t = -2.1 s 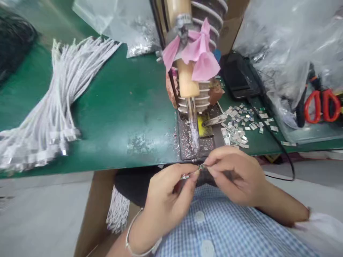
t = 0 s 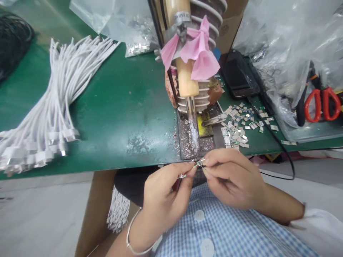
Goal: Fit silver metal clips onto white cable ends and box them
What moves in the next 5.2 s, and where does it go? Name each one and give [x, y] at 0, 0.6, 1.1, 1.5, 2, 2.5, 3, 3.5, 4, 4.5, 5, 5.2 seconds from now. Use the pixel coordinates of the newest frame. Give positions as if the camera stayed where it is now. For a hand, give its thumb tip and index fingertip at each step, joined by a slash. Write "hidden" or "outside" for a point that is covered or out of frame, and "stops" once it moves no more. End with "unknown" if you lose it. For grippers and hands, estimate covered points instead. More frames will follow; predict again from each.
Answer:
white cable: [183, 176] [187, 181] [195, 192] [196, 193] [196, 192] [196, 196] [196, 190] [194, 190] [194, 188] [196, 193] [193, 197] [193, 198]
left hand: [188, 173]/[194, 169] [196, 180]/[199, 188] [211, 195]/[203, 202] [210, 193]/[205, 201] [209, 192]/[204, 197] [205, 197]/[201, 191] [203, 190]/[201, 193] [200, 188]/[200, 200] [198, 186]/[199, 196] [200, 193]/[204, 198] [195, 193]/[202, 195] [194, 194]/[202, 193]
right hand: [211, 170]/[211, 183] [225, 189]/[226, 201] [208, 197]/[204, 192] [214, 189]/[210, 192] [215, 189]/[214, 197] [203, 197]/[196, 193] [209, 183]/[210, 189] [207, 185]/[207, 189] [212, 182]/[207, 185] [210, 185]/[207, 190] [212, 183]/[209, 193] [213, 182]/[207, 189]

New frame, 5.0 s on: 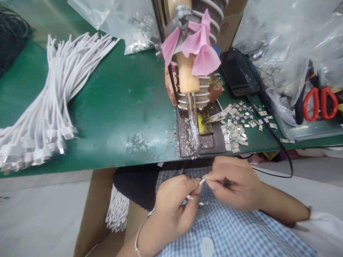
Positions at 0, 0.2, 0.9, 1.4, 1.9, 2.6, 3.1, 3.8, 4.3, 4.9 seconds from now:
white cable: [193, 194] [193, 195] [192, 193] [191, 194] [189, 195] [192, 195] [186, 195] [182, 190] [183, 194] [185, 200]
red-handled scissors: [319, 97] [319, 97] [319, 97] [319, 97] [319, 97] [319, 97] [319, 97] [319, 97] [320, 96] [261, 183]
left hand: [194, 191]/[202, 192] [193, 191]/[201, 190] [196, 188]/[199, 198] [197, 188]/[199, 198] [197, 189]/[199, 195] [198, 192]/[201, 193] [199, 195]/[199, 198] [191, 183]/[191, 192] unknown
right hand: [211, 180]/[209, 190] [212, 179]/[207, 186] [209, 182]/[211, 187] [210, 180]/[207, 188] [204, 180]/[208, 184] [206, 186]/[212, 196] [205, 192]/[214, 200] [275, 150]/[272, 156] [313, 102]/[322, 98] [249, 179]/[259, 179]

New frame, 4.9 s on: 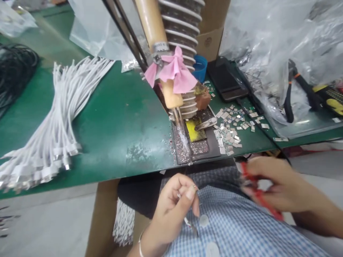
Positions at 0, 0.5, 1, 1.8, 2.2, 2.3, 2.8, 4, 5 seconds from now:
white cable: [183, 207] [182, 211] [183, 212] [180, 210] [182, 206] [180, 206] [179, 201] [178, 205] [181, 205]
red-handled scissors: [254, 186] [213, 191] [214, 187] [211, 187] [211, 187] [210, 187] [207, 192] [208, 189] [208, 190]
left hand: [190, 188]/[193, 194] [191, 193]/[193, 198] [190, 193]/[194, 200] [191, 193]/[192, 199] [192, 191]/[194, 196] [192, 190]/[193, 195] [188, 187]/[191, 190] [188, 191]/[191, 194] [190, 194]/[193, 196]
right hand: [246, 182]/[255, 181] [209, 188]/[215, 191] [210, 185]/[216, 190] [214, 183]/[215, 191] [212, 183]/[216, 191] [209, 184]/[215, 192] [197, 201]/[210, 195] [200, 187]/[212, 191] [201, 187]/[212, 194]

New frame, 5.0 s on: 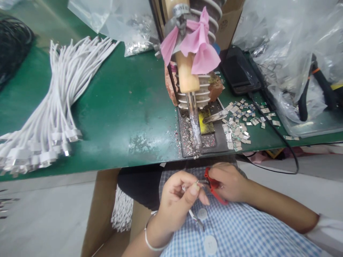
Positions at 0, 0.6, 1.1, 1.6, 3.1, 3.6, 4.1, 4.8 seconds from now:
white cable: [186, 197] [185, 195] [188, 195] [188, 195] [182, 194] [183, 187] [185, 188] [187, 189]
red-handled scissors: [212, 183] [216, 185] [214, 184] [213, 183] hidden [330, 96] stops
small silver metal clip: hidden hidden hidden hidden hidden hidden [263, 118] [214, 176]
left hand: [196, 187]/[199, 189] [193, 180]/[196, 184] [196, 182]/[199, 187] [195, 185]/[199, 186] [190, 180]/[191, 183] [192, 177]/[193, 181] unknown
right hand: [205, 181]/[215, 188] [205, 193]/[220, 187] [205, 188]/[216, 186] [206, 181]/[215, 187] unknown

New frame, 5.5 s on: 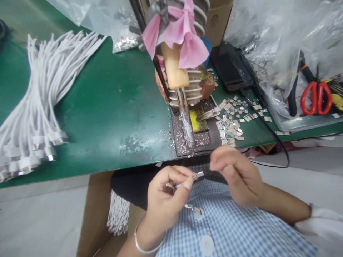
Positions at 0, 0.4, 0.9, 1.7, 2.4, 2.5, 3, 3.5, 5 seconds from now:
white cable: [175, 188] [170, 175] [169, 168] [167, 163] [169, 166] [168, 166] [169, 168] [170, 168] [167, 167]
small silver metal clip: [199, 174] [197, 164] [197, 156] [195, 152] stops
left hand: [189, 178]/[188, 186] [188, 167]/[184, 174] [189, 160]/[185, 168] [187, 155]/[184, 160] [188, 157]/[185, 164] [187, 157]/[185, 163] [188, 159]/[185, 167] [189, 159]/[187, 166] [190, 158]/[187, 164]
right hand: [225, 172]/[213, 172] [217, 173]/[208, 176] [207, 165]/[207, 172] [206, 160]/[207, 170] [205, 160]/[205, 170] [205, 160]/[204, 169] [207, 164]/[207, 174] [206, 161]/[206, 172] [203, 159]/[203, 171]

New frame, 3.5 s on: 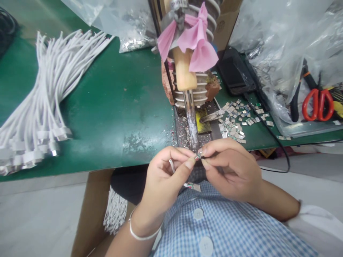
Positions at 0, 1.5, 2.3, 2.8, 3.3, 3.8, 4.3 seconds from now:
white cable: [173, 167] [171, 166] [176, 174] [173, 171] [171, 164] [170, 164] [172, 168]
small silver metal clip: [200, 153] [200, 154] [201, 161] [201, 160] [200, 154] [201, 153] [200, 158]
left hand: [193, 159]/[190, 166] [193, 158]/[190, 164] [194, 168]/[192, 173] [193, 165]/[193, 170] [192, 159]/[193, 163] [192, 160]/[192, 165] [191, 162]/[191, 168]

